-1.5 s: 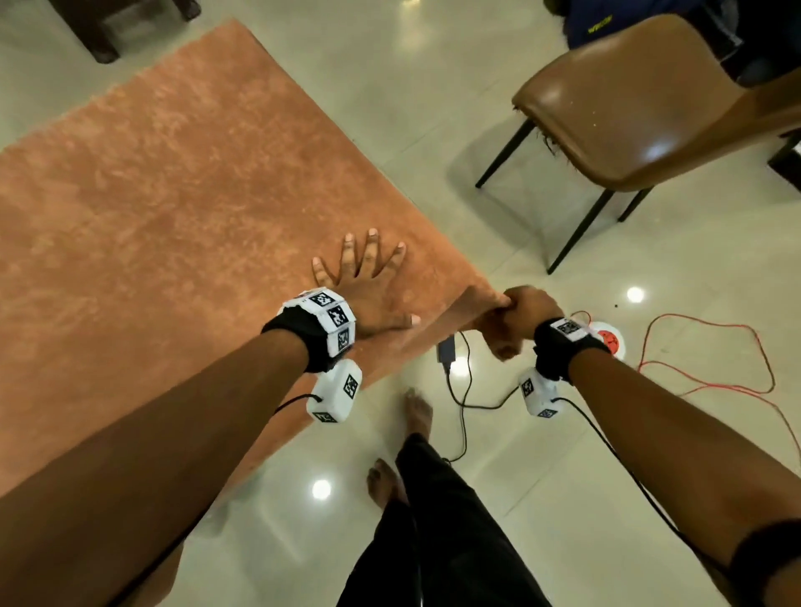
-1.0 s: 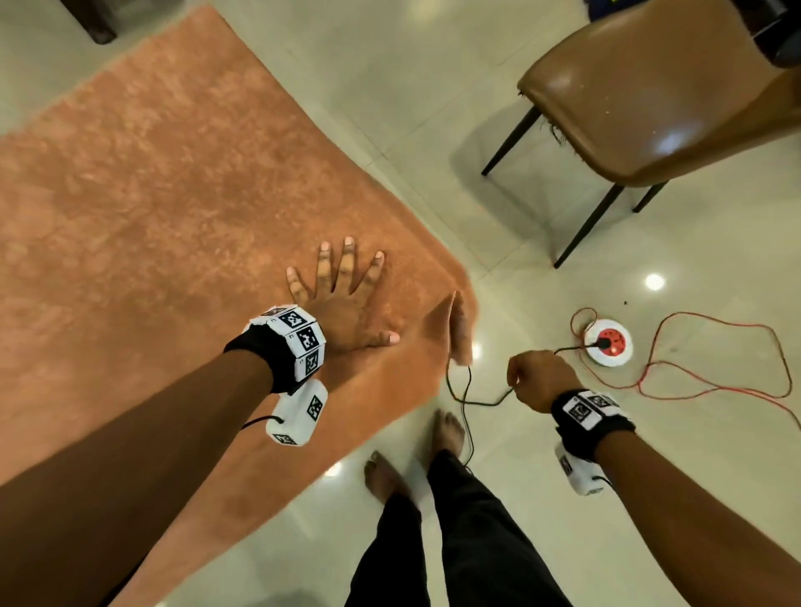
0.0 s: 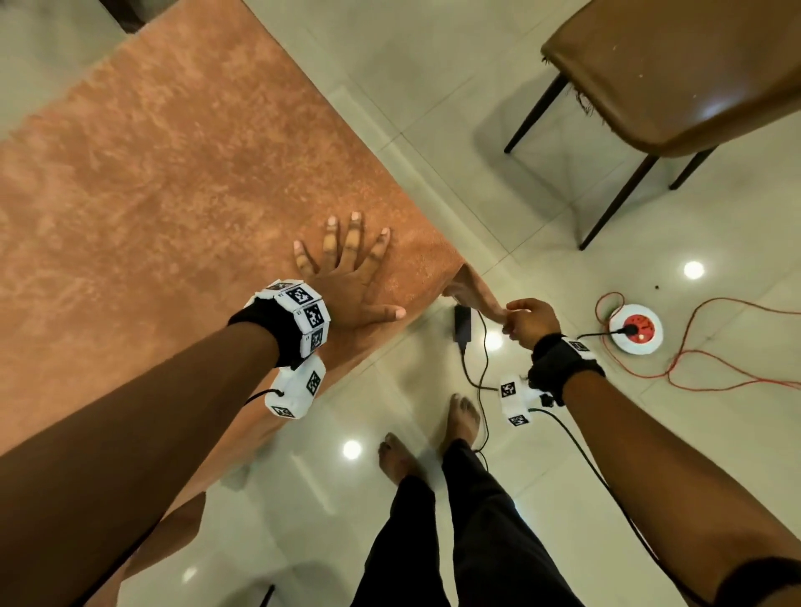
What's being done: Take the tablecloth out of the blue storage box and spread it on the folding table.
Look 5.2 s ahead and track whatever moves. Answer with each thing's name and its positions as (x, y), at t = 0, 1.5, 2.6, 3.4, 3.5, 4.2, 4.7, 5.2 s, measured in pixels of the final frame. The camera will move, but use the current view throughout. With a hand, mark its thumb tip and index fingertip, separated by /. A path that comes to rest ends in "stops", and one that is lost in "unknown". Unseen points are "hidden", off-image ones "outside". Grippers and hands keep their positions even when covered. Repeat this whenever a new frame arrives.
orange tablecloth: (150, 219) (31, 344) outside outside outside (1, 375) (46, 361) (63, 363)
left hand: (410, 310)/(386, 229) (58, 480)/(17, 470) outside outside outside outside outside outside
right hand: (508, 316)/(502, 311) (161, 410)/(183, 332) outside outside outside outside outside outside

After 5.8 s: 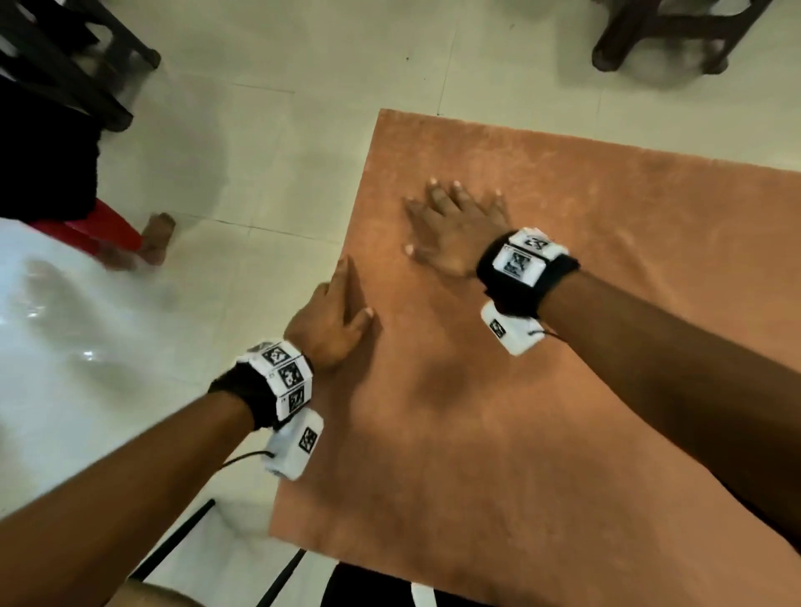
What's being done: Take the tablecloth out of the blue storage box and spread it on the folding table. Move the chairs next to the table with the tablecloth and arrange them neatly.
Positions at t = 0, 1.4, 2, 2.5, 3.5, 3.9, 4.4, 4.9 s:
orange tablecloth: (601, 375) (649, 328) (597, 316) (629, 303) (590, 282) (620, 296) (733, 338) outside
left hand: (375, 303)/(346, 248) (279, 492)/(290, 426) (613, 553)/(626, 476) outside outside outside outside outside
right hand: (404, 239)/(407, 190) (457, 539)/(484, 483) (670, 581)/(690, 518) outside outside outside outside outside

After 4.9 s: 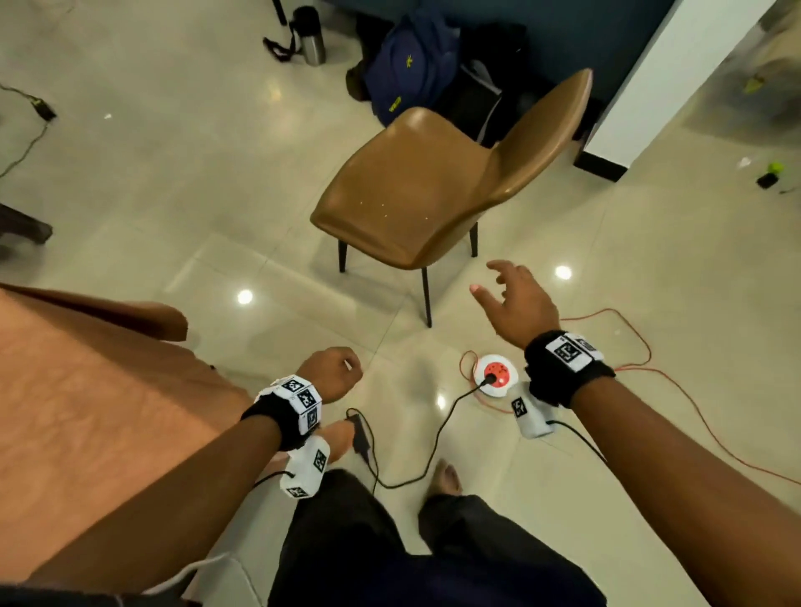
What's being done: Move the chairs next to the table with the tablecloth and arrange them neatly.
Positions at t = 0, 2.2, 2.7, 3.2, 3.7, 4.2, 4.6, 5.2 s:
brown leather chair: (451, 188) (477, 248) (415, 191) hidden hidden hidden hidden hidden
left hand: (358, 375)/(357, 378) (351, 216)/(329, 232) (286, 199)/(268, 214) unknown

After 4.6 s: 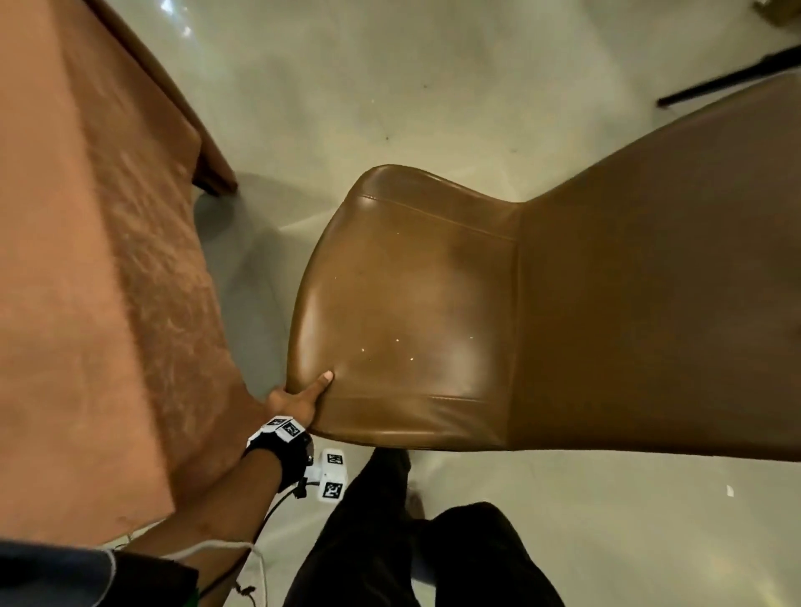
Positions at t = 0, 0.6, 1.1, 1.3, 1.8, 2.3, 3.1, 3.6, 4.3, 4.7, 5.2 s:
brown leather chair: hidden hidden hidden (325, 151) (342, 158) (334, 158) (341, 92) (336, 102) (342, 103) (335, 84) (340, 91)

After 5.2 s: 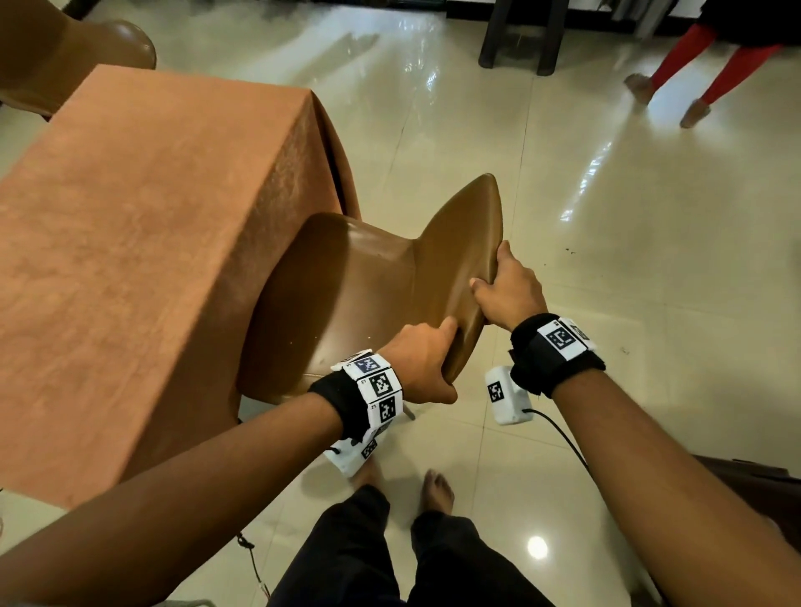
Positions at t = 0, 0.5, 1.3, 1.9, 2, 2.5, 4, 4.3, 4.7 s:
brown leather chair: (394, 294) (377, 314) hidden hidden hidden hidden hidden hidden hidden
brown leather chair: (63, 56) (63, 56) (63, 56) (63, 56) (63, 56) (63, 56) (63, 56) (63, 56) outside
left hand: (454, 394)/(450, 341) (413, 406)/(407, 379) outside outside outside outside outside outside outside
right hand: (475, 278)/(500, 249) (437, 328)/(493, 281) outside outside outside outside outside outside (53, 83)/(82, 92)

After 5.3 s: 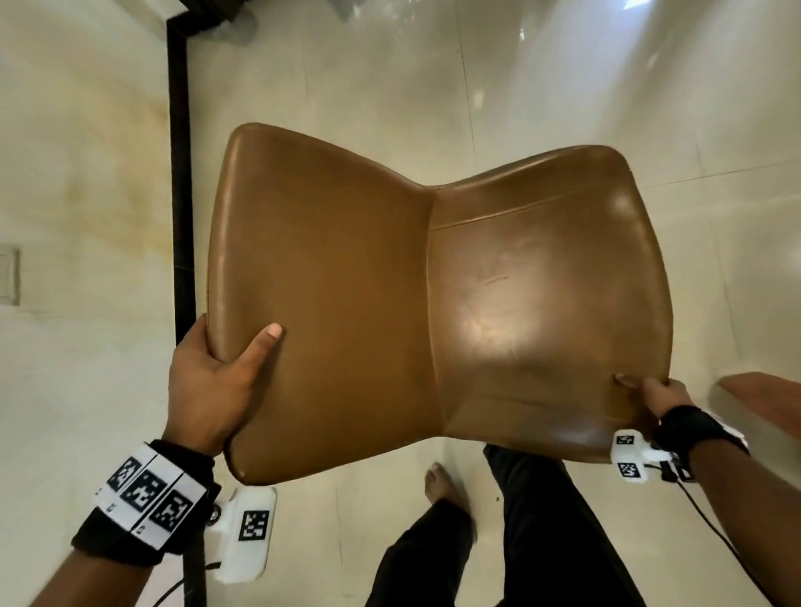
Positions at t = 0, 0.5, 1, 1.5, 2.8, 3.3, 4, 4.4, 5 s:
brown leather chair: (436, 307) (410, 312) (407, 382) (464, 500) outside outside outside outside outside
left hand: (273, 323)/(247, 310) (209, 327)/(193, 320) (147, 435)/(142, 419) outside unknown
right hand: (614, 374)/(644, 385) (601, 395)/(617, 395) (632, 490)/(644, 488) outside outside outside outside outside outside

